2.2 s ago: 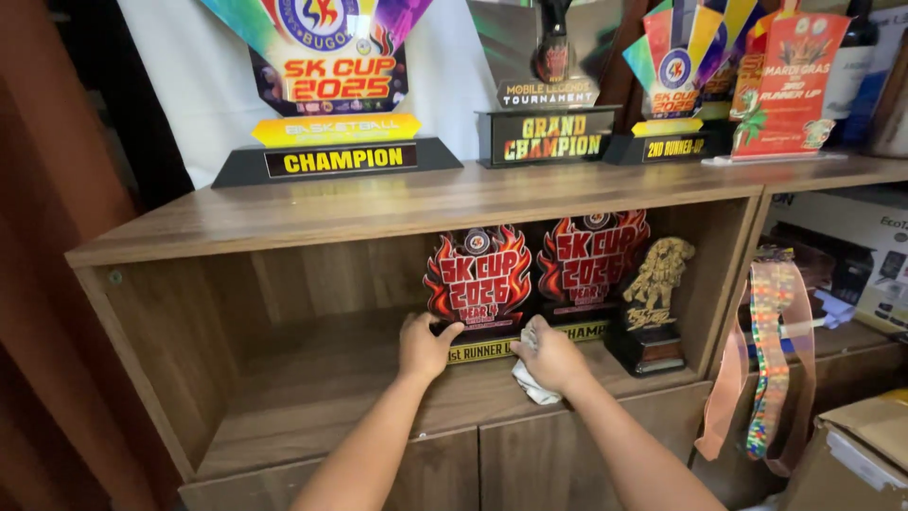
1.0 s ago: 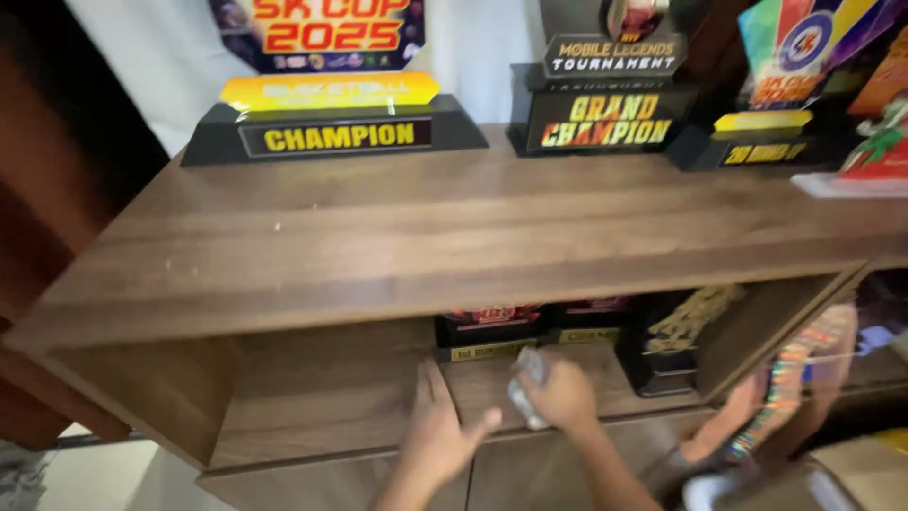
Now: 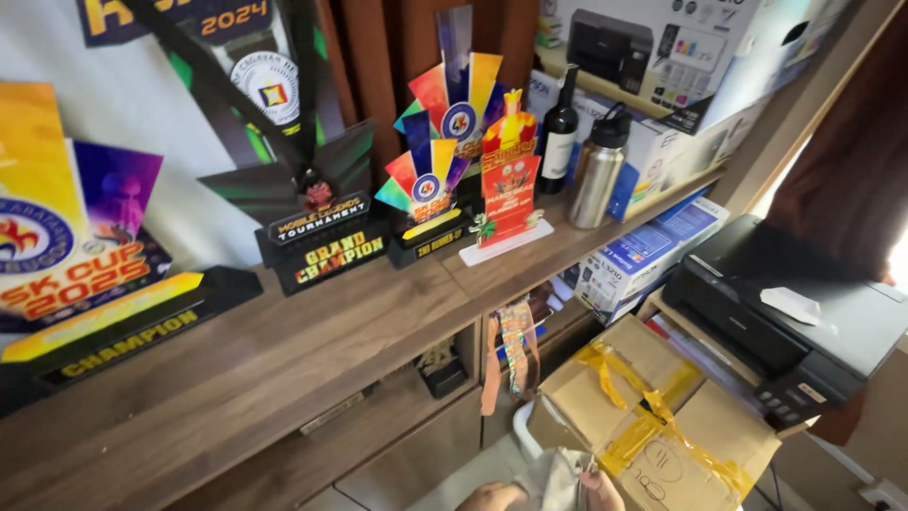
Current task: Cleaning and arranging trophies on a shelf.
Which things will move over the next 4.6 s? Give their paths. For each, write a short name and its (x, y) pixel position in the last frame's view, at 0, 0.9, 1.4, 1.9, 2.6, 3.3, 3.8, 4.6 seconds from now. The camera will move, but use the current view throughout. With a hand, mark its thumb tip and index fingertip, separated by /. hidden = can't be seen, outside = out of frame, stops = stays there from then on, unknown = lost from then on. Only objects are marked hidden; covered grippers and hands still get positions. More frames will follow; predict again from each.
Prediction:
white cleaning cloth: (556, 480) (515, 314) (531, 197) (488, 240) (510, 217) (455, 299) (409, 289) outside
red Mardi Gras trophy with white base: (508, 206) (508, 206) (508, 206) (495, 216) (439, 258) (414, 287) (384, 310) (338, 470)
left hand: (521, 506)/(523, 494) (437, 252)/(431, 242) (470, 186)/(442, 174) (487, 188)/(481, 192) (427, 213)/(417, 207) (423, 259)/(423, 275) (368, 304)/(367, 314) (319, 503)/(328, 498)

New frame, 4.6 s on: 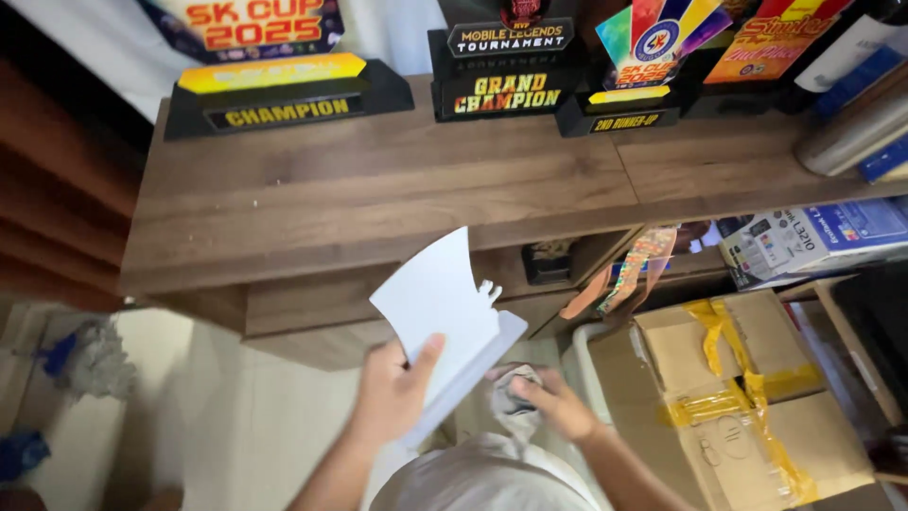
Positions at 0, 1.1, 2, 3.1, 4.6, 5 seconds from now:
white cleaning cloth: (515, 397) (526, 459) (498, 351) (630, 310) (746, 155) (724, 157)
red Mardi Gras trophy with white base: (444, 315) (501, 468) (471, 284) (489, 261) stops
orange Sinulog trophy with black base: (759, 50) (759, 50) (759, 50) (759, 50) (730, 92) (597, 132)
left hand: (439, 342)/(443, 339) (466, 453)/(470, 440) (449, 285)/(443, 280) (596, 307)/(588, 309) (771, 73)/(755, 74) (618, 119)/(615, 109)
right hand: (515, 386)/(497, 383) (533, 470)/(511, 483) (493, 334)/(502, 316) (645, 306)/(635, 275) (733, 176)/(751, 150) (720, 171)/(732, 157)

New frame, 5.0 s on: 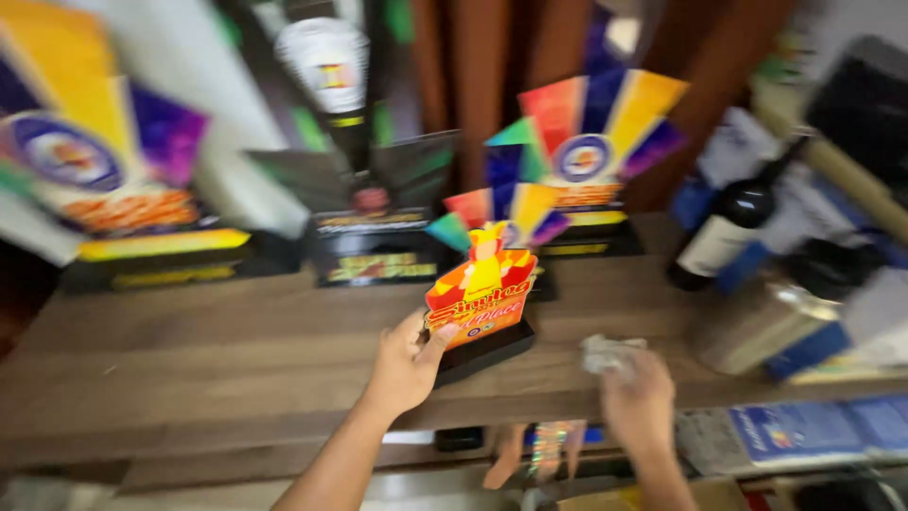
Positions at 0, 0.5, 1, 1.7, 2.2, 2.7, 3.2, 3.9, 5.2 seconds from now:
white cleaning cloth: (610, 355) (367, 350) (391, 349) (432, 321) (404, 369) (317, 418) (380, 345) outside outside
orange Sinulog trophy with black base: (481, 308) (411, 311) (411, 323) (395, 311) (377, 317) (346, 336) (348, 356) (368, 413) outside
left hand: (452, 326)/(457, 311) (334, 385)/(318, 343) (313, 405)/(307, 364) (319, 394)/(312, 349) (344, 411)/(309, 353) (310, 432)/(290, 383) (298, 431)/(283, 383) outside/(257, 485) outside
right hand: (607, 372)/(619, 356) (371, 374)/(364, 347) (391, 373)/(388, 344) (443, 336)/(438, 318) (399, 375)/(398, 369) (342, 418)/(317, 391) (382, 363)/(376, 345) (400, 465)/(391, 456) outside

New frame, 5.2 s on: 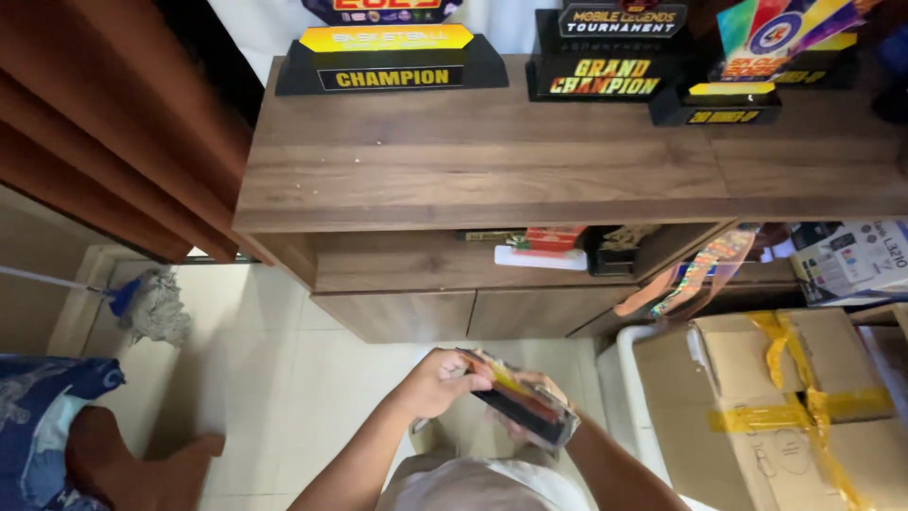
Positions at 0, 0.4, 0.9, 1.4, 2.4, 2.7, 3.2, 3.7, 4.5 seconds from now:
white cleaning cloth: (533, 449) (522, 372) (551, 306) (556, 300) (687, 253) (826, 168) (783, 132) (769, 149) (563, 164)
orange Sinulog trophy with black base: (519, 397) (450, 308) (457, 259) (461, 238) (487, 221) stops
small multicolored SK Cup 2nd runner-up trophy: (755, 54) (755, 54) (755, 54) (755, 54) (755, 54) (755, 54) (735, 61) (694, 81) (610, 106)
left hand: (486, 381)/(487, 375) (430, 321)/(433, 318) (441, 270)/(441, 265) (444, 251)/(438, 239) (576, 256)/(577, 259) (683, 120)/(677, 114) (726, 69)/(705, 76) (691, 89)/(687, 78) (567, 178)/(560, 135)
right hand: (519, 367)/(491, 384) (524, 334)/(510, 337) (549, 277)/(564, 263) (550, 269)/(569, 252) (663, 239)/(680, 227) (796, 182)/(853, 165) (768, 146)/(800, 114) (766, 176)/(793, 141) (582, 181)/(572, 150)

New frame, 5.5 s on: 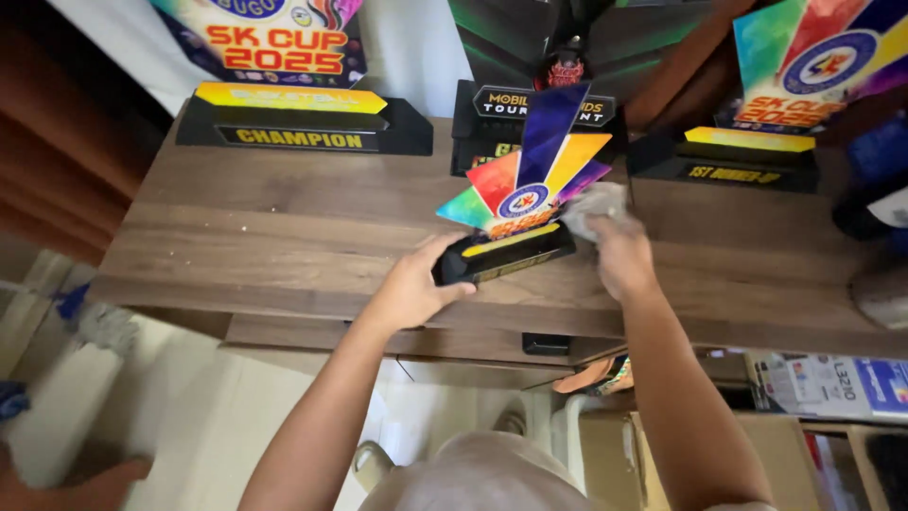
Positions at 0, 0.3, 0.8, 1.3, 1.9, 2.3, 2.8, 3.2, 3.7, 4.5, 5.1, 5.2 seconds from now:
white cleaning cloth: (593, 210) (551, 251) (443, 310) (431, 225) (509, 216) (479, 229) (480, 296) (566, 252) (578, 250) (458, 374) (358, 425) (368, 412)
small multicolored SK Cup 2nd runner-up trophy: (522, 209) (480, 213) (419, 240) (399, 222) (426, 221) (463, 226) (484, 229) (510, 212) (502, 237) (316, 302) (324, 387) (343, 376)
left hand: (469, 291)/(460, 232) (453, 273)/(420, 231) (450, 341)/(394, 269) (387, 323)/(377, 254) (409, 318)/(395, 259) (454, 323)/(441, 262) (480, 327)/(448, 253) (470, 305)/(436, 241) (453, 305)/(447, 253) (290, 408)/(279, 362) (242, 438)/(245, 396) (267, 424)/(274, 386)
right hand: (592, 220)/(582, 210) (543, 260)/(538, 251) (450, 325)/(439, 294) (441, 243)/(424, 217) (494, 239)/(500, 209) (466, 249)/(502, 175) (453, 306)/(485, 245) (536, 238)/(541, 221) (551, 243)/(556, 220) (445, 340)/(439, 325) (363, 390)/(366, 380) (374, 381)/(379, 372)

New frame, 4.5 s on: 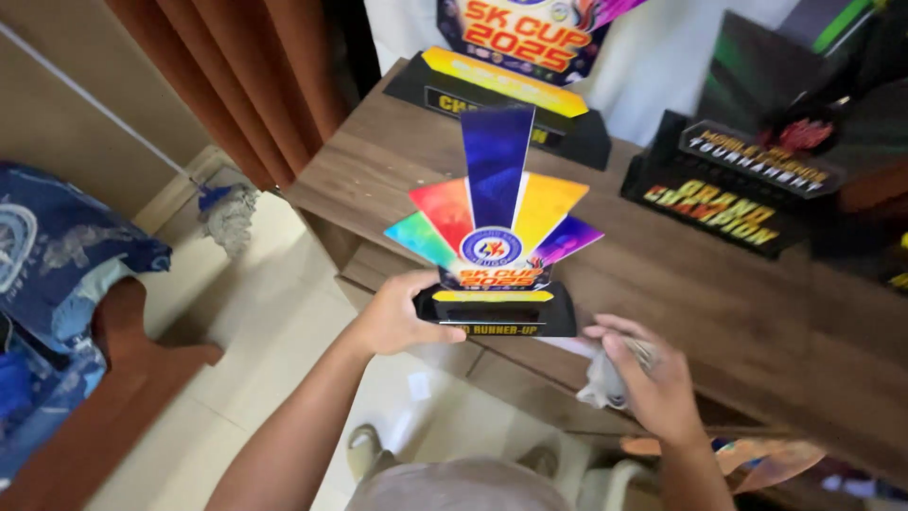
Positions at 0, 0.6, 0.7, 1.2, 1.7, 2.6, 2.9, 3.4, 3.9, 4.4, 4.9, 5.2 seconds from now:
white cleaning cloth: (613, 375) (446, 387) (456, 380) (483, 361) (483, 357) (469, 350) (470, 352) (422, 424) (434, 442) (689, 423) (863, 389) (872, 394)
small multicolored SK Cup 2nd runner-up trophy: (492, 258) (433, 342) (449, 340) (473, 318) (472, 310) (468, 298) (466, 299) (470, 300) (470, 300) (470, 300) hidden hidden
left hand: (459, 339)/(455, 297) (366, 353)/(380, 318) (385, 351)/(401, 320) (425, 335)/(436, 313) (430, 336)/(439, 310) (434, 317)/(431, 280) (435, 315)/(426, 278) (402, 431)/(409, 392) (419, 448)/(419, 434) (649, 445)/(654, 428) (750, 425)/(792, 374) (787, 431)/(825, 376)
right hand: (614, 338)/(603, 323) (463, 357)/(465, 351) (473, 354)/(476, 348) (495, 337)/(498, 360) (490, 337)/(493, 354) (470, 334)/(493, 328) (473, 335)/(492, 333) (416, 422)/(432, 425) (435, 464)/(440, 458) (692, 435)/(706, 409) (857, 412)/(898, 374) (868, 421)/(907, 378)

